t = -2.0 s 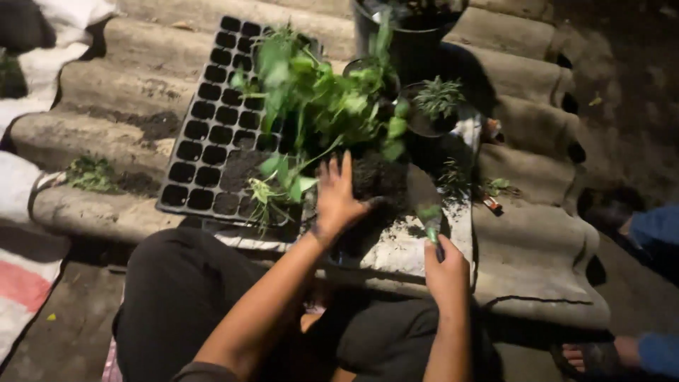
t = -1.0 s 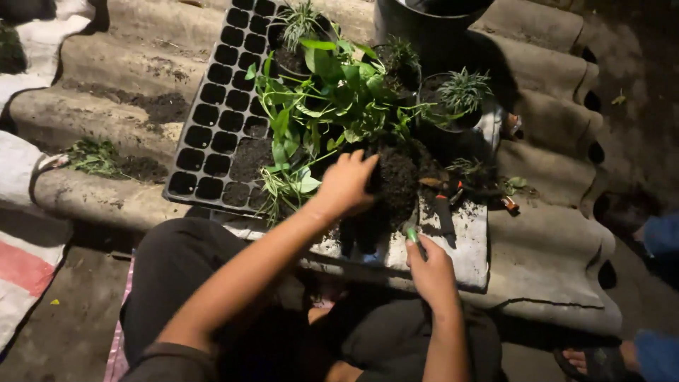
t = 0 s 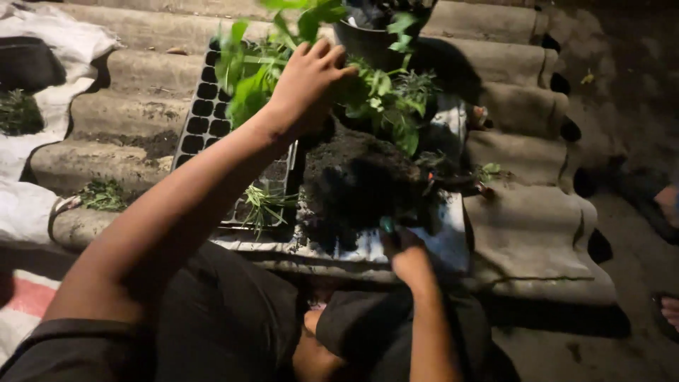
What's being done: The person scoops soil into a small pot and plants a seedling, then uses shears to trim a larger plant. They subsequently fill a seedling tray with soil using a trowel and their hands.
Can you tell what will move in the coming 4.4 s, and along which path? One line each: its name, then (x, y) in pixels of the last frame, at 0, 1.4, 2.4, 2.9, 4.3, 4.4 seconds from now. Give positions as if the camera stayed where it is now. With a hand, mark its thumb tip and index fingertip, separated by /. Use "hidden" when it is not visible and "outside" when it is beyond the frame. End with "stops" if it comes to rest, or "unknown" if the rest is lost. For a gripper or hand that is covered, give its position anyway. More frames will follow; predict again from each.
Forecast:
bunch of broad-leaved vine cuttings: (318, 69) (512, 183) (514, 199) (521, 192) (493, 201) (493, 201)
left hand: (328, 88)/(353, 65) (470, 208)/(482, 208) (448, 251)/(460, 228) (454, 241)/(458, 225) (340, 211)/(351, 201) (346, 206)/(354, 200)
right hand: (384, 238)/(387, 232) (510, 231)/(510, 218) (499, 219)/(509, 216) (477, 223)/(492, 212) (410, 208)/(419, 183) (411, 206)/(414, 187)

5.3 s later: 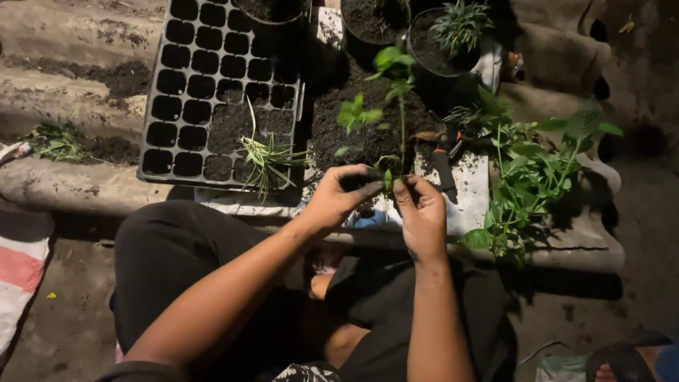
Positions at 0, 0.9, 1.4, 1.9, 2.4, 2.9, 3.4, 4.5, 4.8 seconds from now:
black and orange pruning shears: (443, 149) (443, 149) (437, 161) (460, 176) (449, 182) (466, 205) (394, 214) (370, 213) (381, 211)
thin leafy vine sprigs: (384, 133) (336, 140) (341, 148) (335, 147) (324, 139) (325, 140) (316, 140) (310, 141) (317, 140)
left hand: (383, 193)/(381, 185) (360, 169)/(354, 164) (354, 175)/(354, 173) (352, 172)/(357, 160) (351, 157)/(349, 154) (357, 165)/(354, 162) (354, 168)/(350, 162) (347, 156)/(349, 155) (350, 158)/(353, 155)
right hand: (395, 181)/(392, 191) (403, 209)/(417, 204) (423, 187)/(440, 180) (442, 199)/(451, 192) (420, 217)/(463, 160) (436, 228)/(473, 174) (376, 243)/(387, 201) (356, 241)/(346, 207) (366, 247)/(359, 236)

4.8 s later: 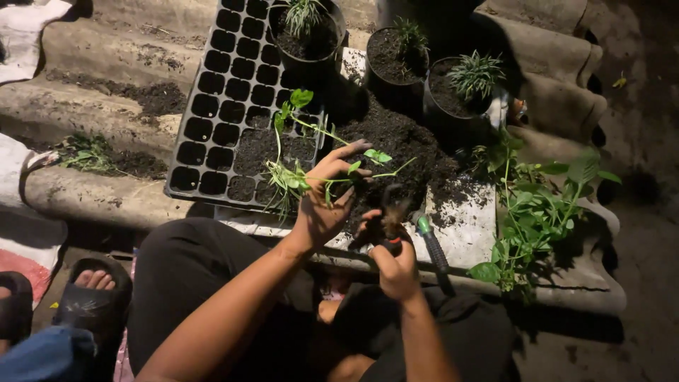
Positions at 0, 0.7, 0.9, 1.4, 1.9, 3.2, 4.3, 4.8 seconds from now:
black and orange pruning shears: (392, 227) (383, 221) (385, 220) (395, 218) (402, 216) (414, 215) (497, 217) (506, 220)
thin leafy vine sprigs: (337, 157) (340, 162) (347, 164) (350, 163) (347, 164) (351, 175) (380, 181) (515, 169)
left hand: (369, 176)/(373, 173) (377, 192)/(379, 184) (386, 197)/(381, 188) (391, 202)/(384, 188) (390, 196)/(388, 185) (392, 200)/(392, 194) (387, 226)/(387, 218) (504, 216)/(495, 208)
right hand: (374, 262)/(368, 251) (377, 254)/(367, 237) (375, 243)/(369, 231) (376, 240)/(377, 235) (381, 237)/(387, 235) (400, 223)/(417, 200) (484, 229)/(485, 234) (509, 230)/(516, 233)

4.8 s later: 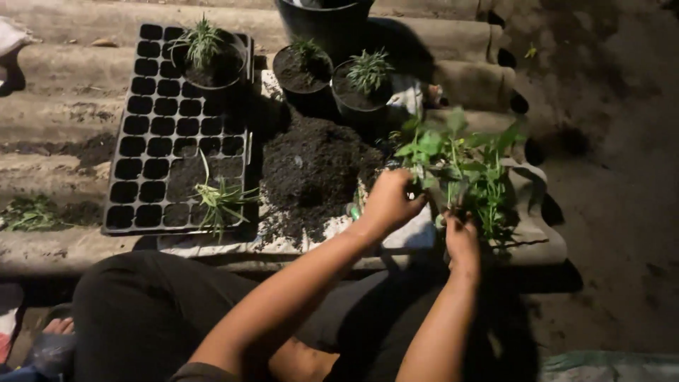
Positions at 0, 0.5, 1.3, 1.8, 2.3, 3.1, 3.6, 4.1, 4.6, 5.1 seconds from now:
green-handled garden trowel: (356, 210) (356, 210) (327, 222) (338, 207) (347, 203) (364, 196) (339, 207) (334, 199) (221, 157) (287, 160)
black and orange pruning shears: (454, 204) (466, 199) (413, 219) stops
grass-like seedling sprig: (220, 202) (220, 202) (220, 202) (265, 193) (404, 182) (398, 199) stops
left hand: (426, 198)/(418, 193) (422, 221)/(417, 204) (198, 210)/(214, 190) (255, 211)/(251, 194) (386, 180)/(392, 181) (317, 200)/(301, 163) (317, 218)/(297, 162) (233, 215)/(222, 174) (227, 168)/(184, 135) (232, 178)/(214, 149)
right hand: (452, 211)/(463, 213) (452, 202)/(481, 206) (321, 231)/(345, 233) (345, 216)/(353, 221) (391, 236)/(390, 234) (363, 210)/(376, 207) (350, 218)/(351, 223) (359, 212)/(355, 223) (241, 169)/(252, 167) (304, 179)/(315, 170)

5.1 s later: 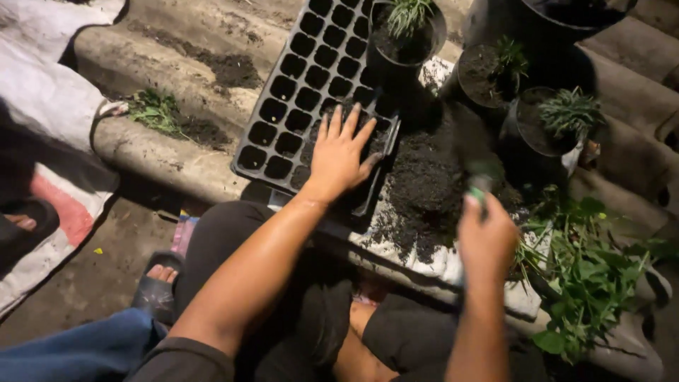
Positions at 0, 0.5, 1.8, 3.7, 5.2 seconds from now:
green-handled garden trowel: (477, 180) (488, 226) (444, 178) (504, 224) (484, 242)
left hand: (377, 159)/(372, 121) (445, 235)/(451, 175) (388, 159)/(371, 112) (384, 287)/(379, 268) (434, 242)/(461, 195)
right hand: (469, 201)/(477, 194) (488, 250)/(474, 259) (439, 195)/(455, 179) (488, 249)/(495, 242) (488, 266)/(477, 262)

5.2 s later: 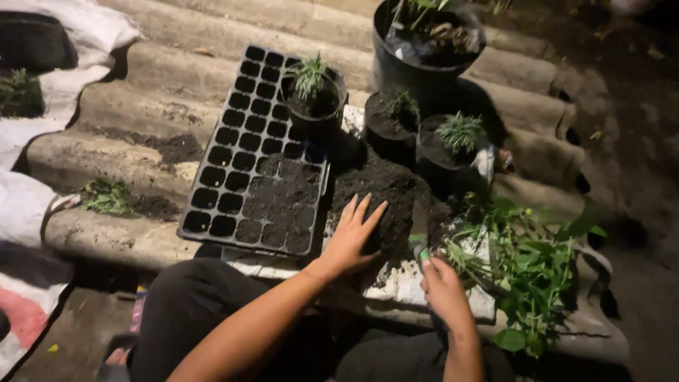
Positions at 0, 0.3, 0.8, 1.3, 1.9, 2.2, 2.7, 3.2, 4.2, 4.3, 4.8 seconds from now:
green-handled garden trowel: (420, 240) (420, 239) (406, 222) (324, 185) (416, 214) (428, 217) (424, 230) (402, 233) (404, 224) (401, 229) (359, 219)
left hand: (377, 251)/(385, 202) (372, 241)/(393, 209) (320, 224)/(322, 192) (292, 158)/(268, 138) (326, 204)/(306, 162) (323, 207)/(295, 162) (331, 208)/(317, 165) (366, 261)/(379, 215) (333, 207)/(322, 164) (338, 201)/(331, 164) (319, 194)/(295, 156)
right hand: (426, 261)/(421, 260) (419, 267)/(422, 261) (408, 246)/(401, 243) (332, 203)/(336, 186) (409, 248)/(422, 234) (427, 253)/(438, 244) (421, 264)/(428, 257) (410, 264)/(409, 258) (412, 247)/(412, 242) (409, 249)/(409, 244) (363, 239)/(369, 232)

